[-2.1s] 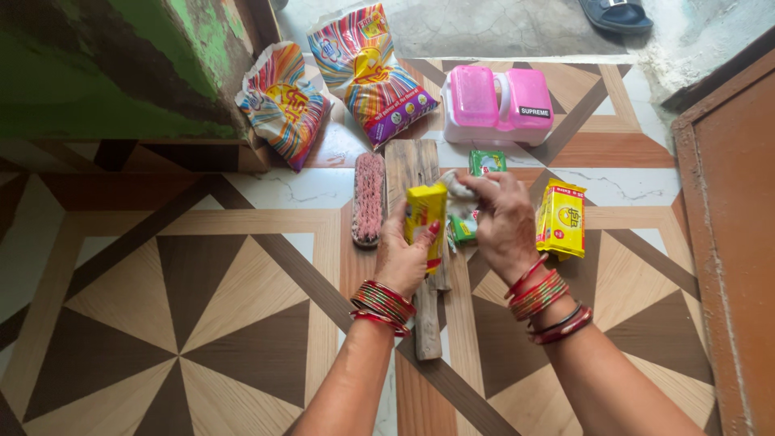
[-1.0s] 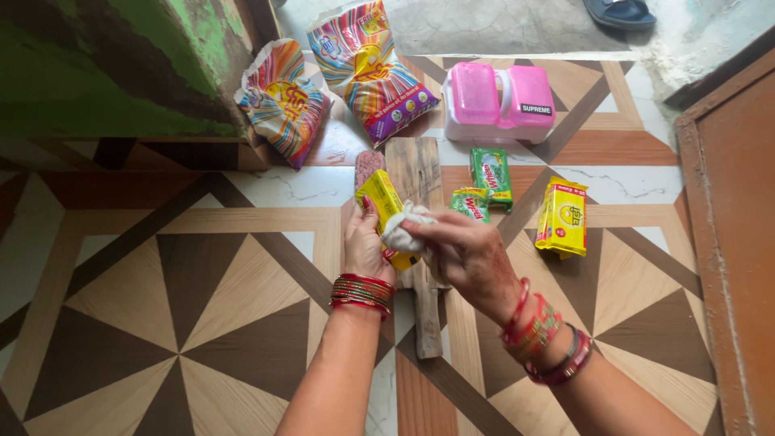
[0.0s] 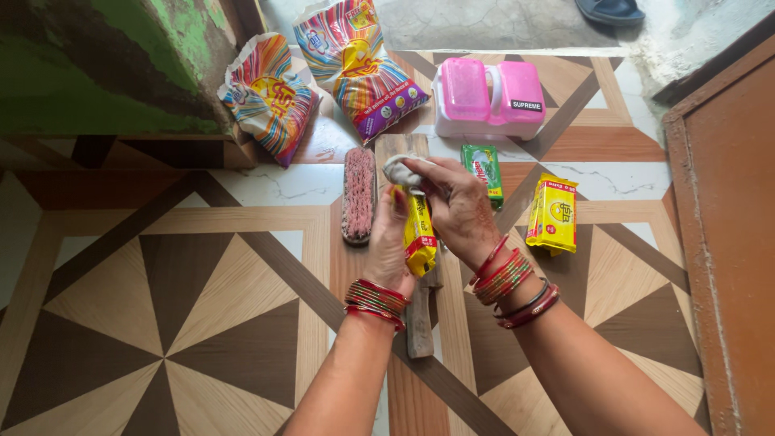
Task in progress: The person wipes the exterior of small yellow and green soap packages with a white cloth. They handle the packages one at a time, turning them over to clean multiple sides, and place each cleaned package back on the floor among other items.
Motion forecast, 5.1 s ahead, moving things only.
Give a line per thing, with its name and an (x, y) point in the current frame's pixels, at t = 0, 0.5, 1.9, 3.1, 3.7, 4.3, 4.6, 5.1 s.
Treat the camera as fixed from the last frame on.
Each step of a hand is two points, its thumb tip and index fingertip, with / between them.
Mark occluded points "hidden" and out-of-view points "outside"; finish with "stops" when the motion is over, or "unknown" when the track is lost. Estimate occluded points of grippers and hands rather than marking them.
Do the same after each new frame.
yellow soap package: (418, 228) (415, 225) (422, 226) (415, 226) (393, 205) (433, 224) (405, 207) (401, 184)
white cloth: (406, 172) (442, 165) (424, 157) (408, 169) (425, 196) (432, 157) (426, 205) (450, 181)
left hand: (396, 197)/(405, 179) (394, 211)/(412, 197) (395, 207)/(417, 192) (389, 202)/(408, 189) (368, 191)/(389, 172) (420, 208)/(417, 180) (390, 194)/(387, 167) (409, 194)/(387, 175)
right hand: (427, 186)/(408, 159) (454, 174)/(447, 142) (438, 176)/(428, 149) (420, 189)/(412, 164) (442, 211)/(431, 194) (437, 162)/(430, 147) (431, 196)/(422, 198) (448, 182)/(437, 183)

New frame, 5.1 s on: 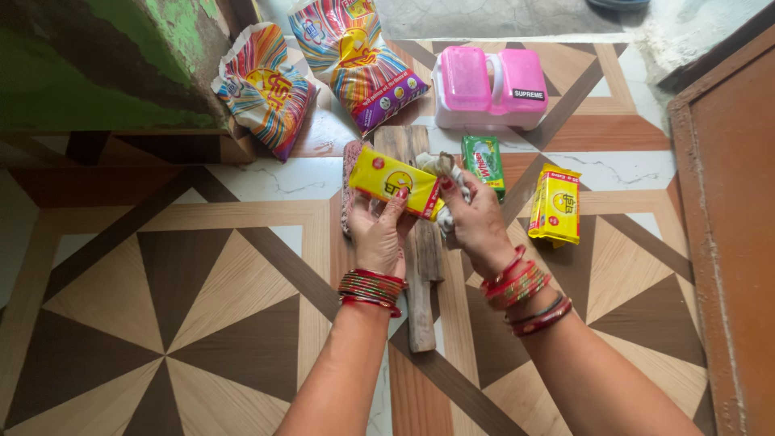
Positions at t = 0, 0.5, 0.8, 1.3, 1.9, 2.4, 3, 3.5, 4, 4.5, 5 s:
yellow soap package: (395, 183) (394, 196) (366, 200) (405, 197) (400, 199) (385, 206) (409, 232) (407, 224) (382, 216) (386, 214) (406, 220)
white cloth: (444, 179) (449, 145) (404, 170) (431, 168) (419, 186) (407, 198) (401, 168) (438, 151) (410, 191) (412, 187) (419, 170)
left hand: (403, 193)/(381, 173) (406, 200)/(396, 186) (392, 200)/(377, 185) (405, 202)/(407, 186) (382, 184)/(383, 163) (366, 192)/(366, 170) (416, 206)/(416, 185) (381, 200)/(411, 193) (363, 193)/(388, 180) (363, 194)/(386, 178) (380, 200)/(406, 187)
right hand: (442, 180)/(432, 181) (445, 176)/(445, 143) (422, 216)/(427, 169) (456, 165)/(436, 170) (424, 195)/(421, 186) (413, 216)/(403, 204) (412, 187)/(402, 170) (464, 148)/(459, 130) (412, 236)/(399, 204) (431, 166)/(419, 153) (421, 190)/(415, 163)

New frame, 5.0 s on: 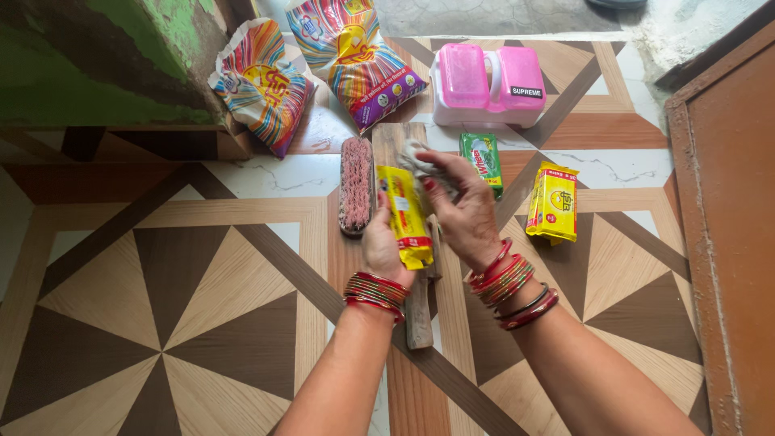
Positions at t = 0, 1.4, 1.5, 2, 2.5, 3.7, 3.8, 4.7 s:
yellow soap package: (406, 217) (403, 220) (390, 209) (411, 218) (415, 199) (418, 205) (424, 204) (423, 221)
white cloth: (420, 166) (404, 185) (393, 216) (420, 164) (444, 156) (449, 212) (455, 184) (435, 186)
left hand: (380, 196)/(406, 183) (379, 193)/(403, 181) (369, 190)/(396, 179) (389, 191)/(413, 182) (435, 203)/(392, 169) (428, 229)/(406, 170) (432, 233)/(413, 173) (439, 233)/(424, 182)
right hand: (422, 186)/(416, 159) (417, 205)/(405, 189) (413, 238)/(397, 221) (422, 171)/(415, 157) (459, 173)/(449, 154) (457, 186)/(443, 182) (468, 168)/(454, 161) (440, 176)/(433, 166)

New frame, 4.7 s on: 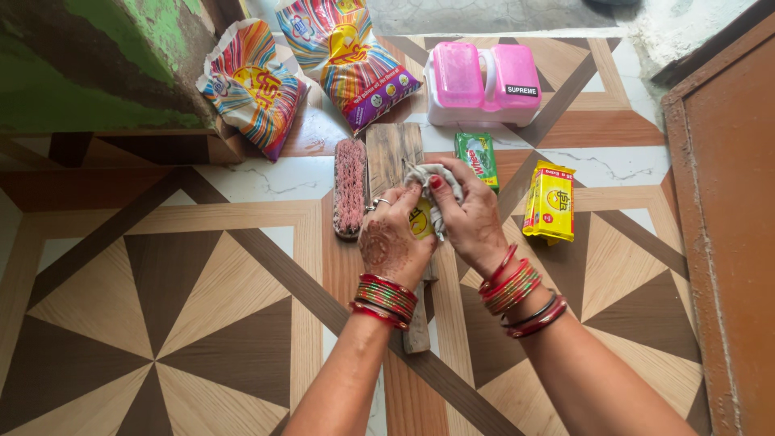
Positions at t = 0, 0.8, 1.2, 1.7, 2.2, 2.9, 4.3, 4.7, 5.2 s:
yellow soap package: (420, 220) (420, 219) (410, 221) (386, 200) (394, 210) (415, 222) (394, 187) (420, 210) (390, 200)
white cloth: (432, 185) (461, 191) (465, 182) (392, 220) (403, 214) (438, 184) (439, 171) (453, 167) (429, 211)
left hand: (437, 233)/(421, 181) (434, 216)/(422, 190) (417, 201)/(409, 185) (358, 193)/(390, 181) (335, 191)/(394, 173) (398, 202)/(409, 181) (400, 190)/(399, 167) (408, 195)/(414, 178) (389, 187)/(383, 166)
right hand: (437, 175)/(429, 165) (456, 175)/(445, 167) (474, 168)/(468, 160) (404, 231)/(391, 207) (410, 231)/(400, 208) (437, 177)/(435, 164) (451, 177)/(450, 157) (467, 165)/(458, 148) (420, 201)/(421, 194)

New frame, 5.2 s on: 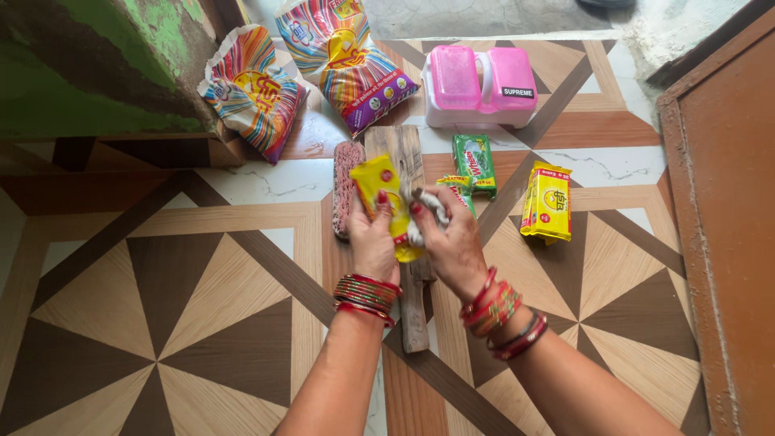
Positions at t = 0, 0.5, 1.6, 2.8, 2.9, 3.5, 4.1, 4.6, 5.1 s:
yellow soap package: (386, 203) (395, 201) (389, 207) (418, 224) (419, 227) (426, 201) (501, 189) (498, 190) (564, 204)
white cloth: (425, 214) (424, 208) (445, 190) (416, 162) (429, 165) (459, 209) (552, 199) (541, 196) (523, 160)
left hand: (385, 191)/(380, 171) (391, 191)/(387, 170) (366, 194)/(392, 180) (399, 209)/(420, 198) (399, 212)/(420, 200) (400, 187)/(416, 170) (508, 197)/(481, 152) (500, 218)/(487, 172) (462, 204)/(446, 163)
right hand: (416, 205)/(417, 198) (416, 201)/(410, 198) (428, 202)/(435, 171) (429, 174)/(420, 147) (441, 167)/(434, 150) (429, 225)/(447, 186) (531, 193)/(536, 175) (518, 194)/(526, 173) (499, 165)/(505, 145)

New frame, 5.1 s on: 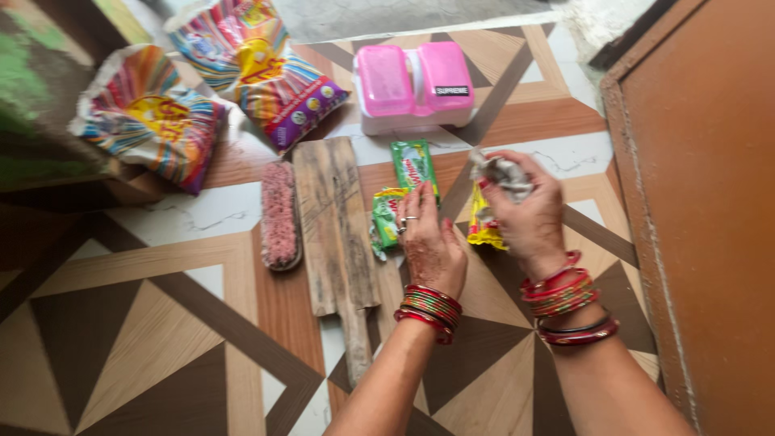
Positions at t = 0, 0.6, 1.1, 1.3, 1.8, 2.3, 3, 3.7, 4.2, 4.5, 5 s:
white cloth: (505, 177) (472, 168) (467, 166) (466, 163) (412, 195) (417, 174) (369, 232) (375, 229) (360, 208) (376, 239) (353, 188)
green soap package: (414, 166) (414, 166) (443, 149) (434, 146) (360, 190) (352, 235) (329, 221) (330, 222) (332, 226) (334, 228) (345, 263)
left hand: (445, 222)/(425, 181) (429, 229)/(416, 176) (428, 223)/(409, 173) (427, 221)/(407, 174) (363, 206)/(385, 182) (350, 197)/(382, 186) (369, 214)/(362, 182) (378, 217)/(364, 182) (377, 214)/(367, 183) (378, 215)/(361, 181) (366, 211)/(365, 183)
right hand: (480, 182)/(485, 161) (450, 180)/(476, 157) (443, 187)/(476, 157) (446, 179)/(473, 151) (389, 212)/(411, 181) (408, 159)/(412, 151) (380, 257)/(363, 227) (385, 246)/(372, 226) (368, 220)/(356, 200) (389, 253)/(378, 237) (361, 182)/(353, 173)

